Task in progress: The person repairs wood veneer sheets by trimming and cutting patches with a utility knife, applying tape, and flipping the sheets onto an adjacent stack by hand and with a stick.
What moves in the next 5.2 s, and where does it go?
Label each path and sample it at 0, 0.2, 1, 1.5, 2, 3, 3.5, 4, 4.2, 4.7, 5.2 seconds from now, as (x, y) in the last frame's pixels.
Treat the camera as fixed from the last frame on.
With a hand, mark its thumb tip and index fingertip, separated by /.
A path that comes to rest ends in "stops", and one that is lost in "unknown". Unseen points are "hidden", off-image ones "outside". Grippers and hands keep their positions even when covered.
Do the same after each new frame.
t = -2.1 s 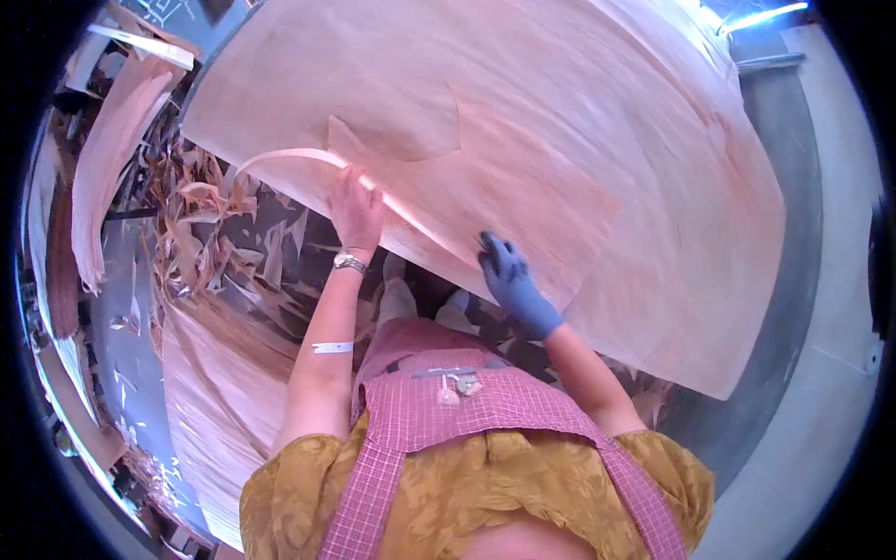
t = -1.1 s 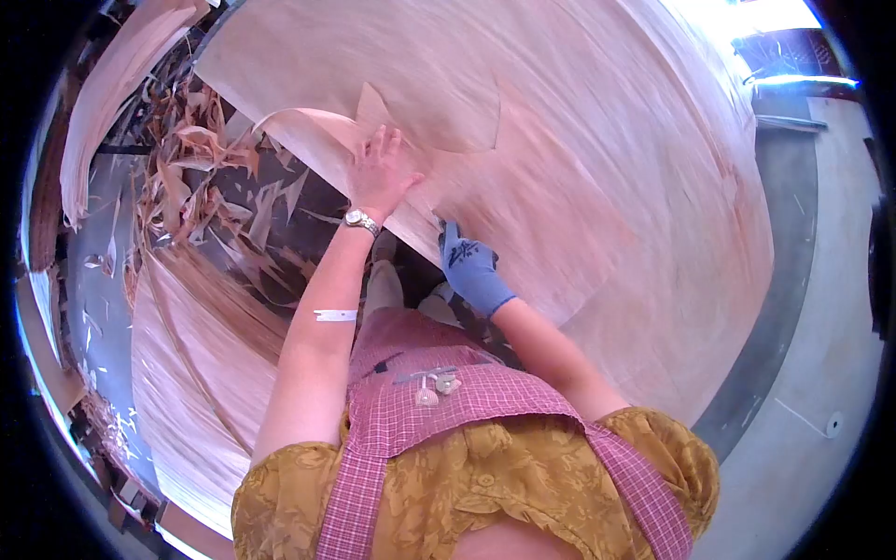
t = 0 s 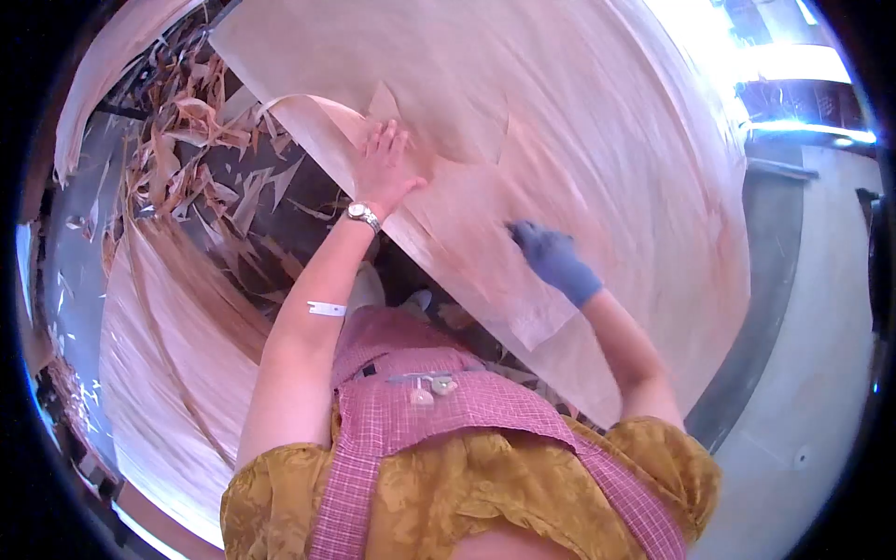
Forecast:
utility knife: (514, 228) (430, 163) (505, 183) (532, 270) (539, 323) (671, 319) (582, 332) (482, 300) (485, 268) (490, 339) (492, 336)
angular veneer piece: (529, 224) (529, 224) (529, 224) (529, 224) (557, 257) (662, 268) (650, 303) stops
thin curled veneer strip: (343, 120) (343, 120) (343, 120) (343, 120) (456, 271) (589, 308) (600, 355) stops
white tape strip: (326, 308) (331, 306) (385, 328) (382, 320) (377, 311) (367, 306) (364, 301) (375, 285) (376, 275) (475, 351) (477, 350)
left hand: (419, 182)/(405, 130) (421, 178)/(400, 121) (485, 207)/(484, 152) (491, 237)/(524, 198) (493, 235)/(525, 197) (522, 243)/(519, 193) (522, 219)/(513, 188) (519, 208)/(503, 192) (514, 201)/(500, 198) (521, 203)/(504, 198) (524, 208)/(506, 195)
right hand: (520, 238)/(518, 229) (443, 173)/(444, 164) (512, 191)/(512, 183) (532, 291)/(539, 281) (532, 328)/(546, 319) (672, 317)/(673, 324) (581, 338)/(585, 334) (467, 322)/(467, 288) (455, 298)/(454, 274) (481, 359)/(478, 337) (480, 374)/(481, 364)

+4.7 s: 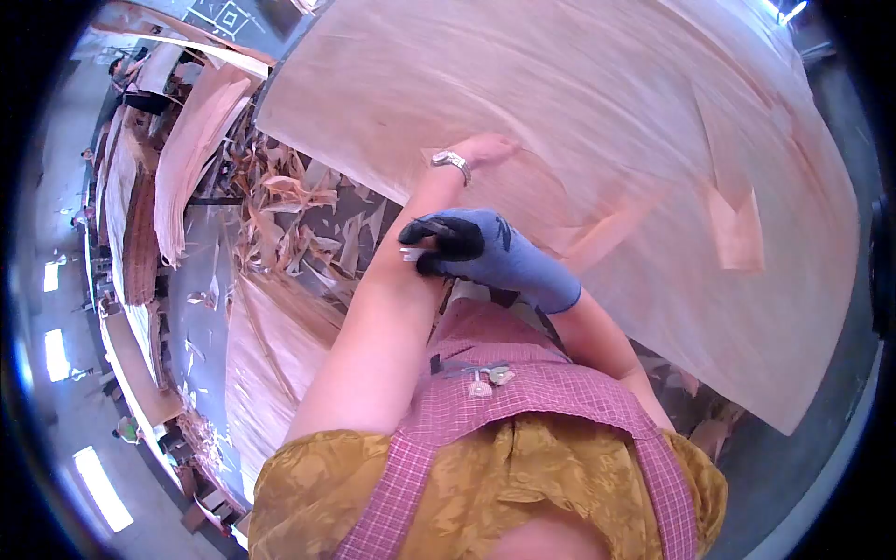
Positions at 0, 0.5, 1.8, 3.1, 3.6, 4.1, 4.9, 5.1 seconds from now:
utility knife: (427, 241) (460, 252) (519, 127) (528, 144) (517, 202) (496, 233) (426, 156) (465, 151)
white tape strip: (413, 253) (451, 268) hidden (511, 151) (492, 205) (471, 191) (440, 171) (433, 167)
left hand: (519, 145)/(511, 151) (520, 148)/(511, 147) (497, 174)/(489, 126) (496, 174)/(500, 137) (478, 156)/(476, 122) (475, 240)/(479, 229) (467, 232)/(471, 206) (463, 235)/(475, 209)
right hand: (426, 263)/(410, 238) (462, 296)/(457, 283) (505, 141)/(517, 141) (520, 154)/(529, 157) (503, 215)/(498, 219) (482, 240)/(491, 230) (425, 165)/(439, 154) (466, 163)/(481, 153)

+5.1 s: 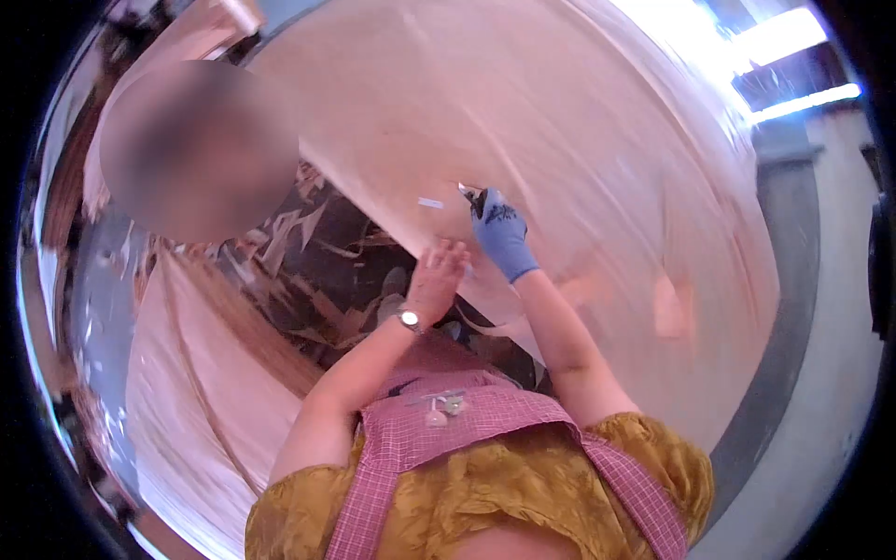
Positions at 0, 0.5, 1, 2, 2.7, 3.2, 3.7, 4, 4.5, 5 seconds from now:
utility knife: (470, 196) (596, 348) (674, 324) hidden (613, 497) (597, 480) (597, 486) (597, 489) (675, 508) (698, 521)
angular veneer piece: (673, 302) (673, 302) (680, 299) (598, 442) (639, 468) hidden hidden hidden hidden hidden
thin curled veneer strip: (571, 294) (563, 338) (685, 264) (593, 491) hidden hidden hidden hidden hidden hidden
long wide veneer piece: hidden hidden hidden (587, 498) (587, 498) (587, 498) (592, 500) (595, 502) (669, 513) (722, 495)
left hand: (448, 278)/(465, 255) (454, 275)/(472, 257) (532, 277)/(550, 265) (657, 408)/(669, 404) (696, 464)/(703, 462) (697, 459)/(704, 452) unknown
right hand: (469, 208)/(483, 202) (596, 349)/(598, 348) (668, 322)/(684, 329) (576, 436)/(572, 436) (614, 499)/(610, 496) (598, 481)/(597, 478) unknown

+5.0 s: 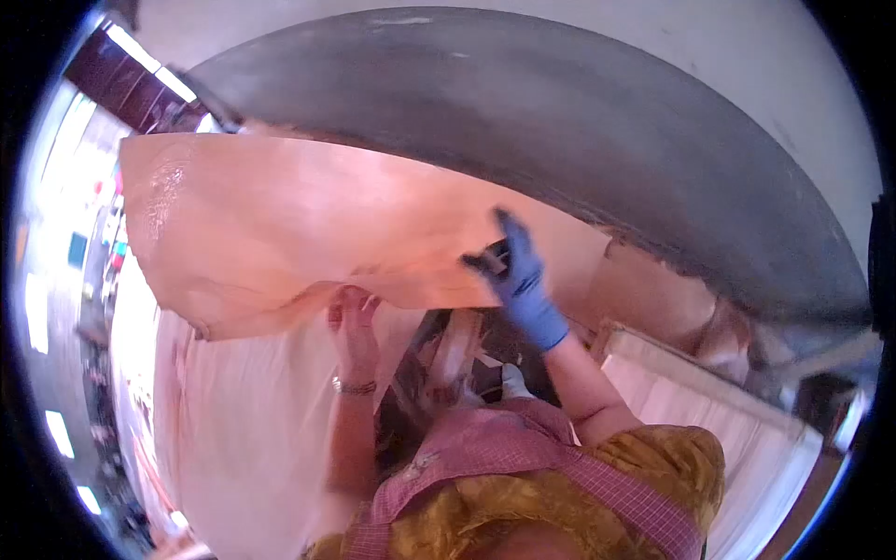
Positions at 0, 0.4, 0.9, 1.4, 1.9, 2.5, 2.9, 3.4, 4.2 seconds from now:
utility knife: (493, 255) (336, 326) (193, 439) (157, 362) (256, 387) (287, 448) (298, 434) (297, 399) (265, 464)
large veneer sheet: (252, 420) (252, 420) (252, 420) (252, 420) (252, 420) (240, 448) (245, 458) (254, 465) (264, 463)
long wide veneer piece: (371, 231) (288, 415) (262, 463) (229, 375) (241, 361) stops
left hand: (349, 294)/(354, 288) (250, 516)/(248, 495) (250, 549)/(250, 543) (214, 480)/(216, 477) (236, 512)/(226, 516) (282, 553)/(288, 552) outside outside outside
right hand: (463, 263)/(492, 215) (336, 351)/(345, 335) (202, 450)/(199, 438) (164, 367)/(161, 362) (254, 389)/(250, 374) (281, 444)/(276, 428) (295, 434)/(290, 420) (293, 400)/(290, 384) (262, 464)/(255, 453)

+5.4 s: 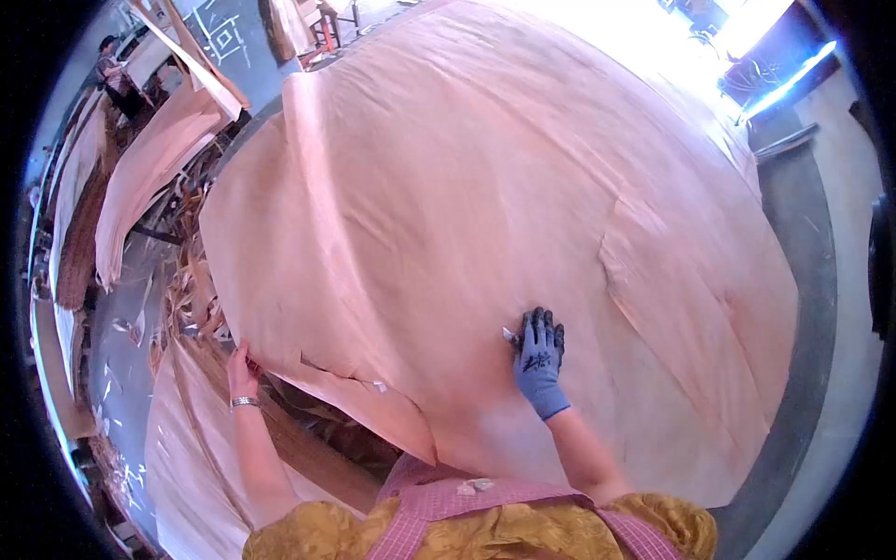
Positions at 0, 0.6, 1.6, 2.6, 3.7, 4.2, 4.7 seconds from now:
utility knife: (514, 337) (461, 420) (670, 480) (745, 417) (728, 419) (739, 405) (737, 381)
large veneer sheet: (483, 245) (502, 252) (355, 541) stops
long wide veneer piece: (686, 322) (686, 322) (686, 322) (654, 414) (707, 381) (706, 375) (715, 369)
left hand: (243, 338)/(249, 340) (228, 410)/(235, 410) (597, 416)/(605, 389) (660, 398)/(664, 374) (692, 400)/(707, 377) (692, 395)/(697, 388) (691, 375)/(697, 354)
right hand: (519, 339)/(532, 314) (466, 417)/(473, 391) (668, 485)/(684, 478) (745, 421)/(747, 416) (728, 422)/(729, 417) (740, 404)/(746, 394) (737, 384)/(736, 378)

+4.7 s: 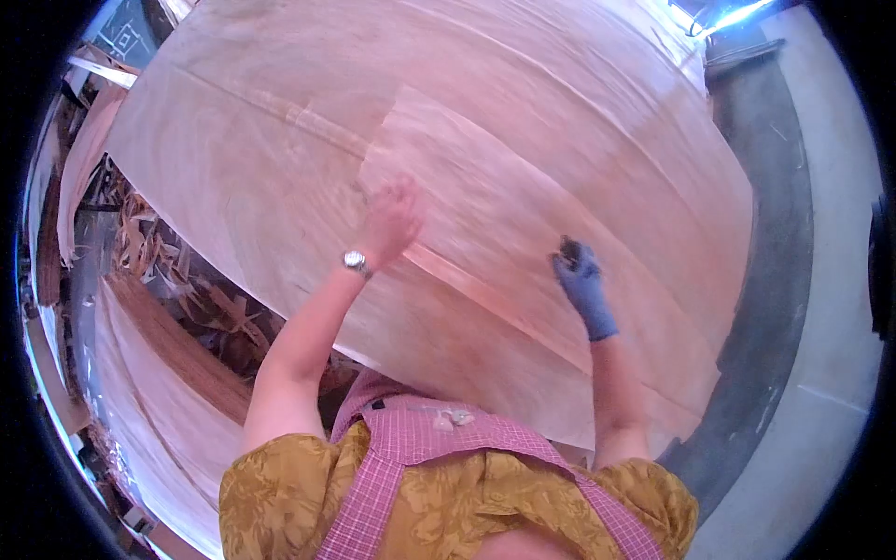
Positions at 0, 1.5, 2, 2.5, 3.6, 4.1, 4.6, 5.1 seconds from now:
utility knife: (566, 248) (424, 252) (493, 275) (599, 232) (506, 150) (570, 269) (586, 307) (588, 373)
long wide veneer piece: (539, 238) (539, 238) (539, 238) (539, 238) (539, 238) (539, 238) (532, 268) (555, 320)
left hand: (418, 217)/(417, 184) (412, 174)/(399, 147) (434, 174)/(428, 146) (435, 175)/(428, 145) (437, 149)/(444, 117) (459, 175)/(472, 136) (436, 176)/(450, 138) (453, 174)/(458, 125)
right hand: (561, 252)/(565, 243) (430, 264)/(439, 252) (507, 284)/(505, 276) (601, 235)/(595, 231) (517, 159)/(521, 155) (572, 279)/(578, 275) (582, 306)/(594, 294) (585, 373)/(599, 359)

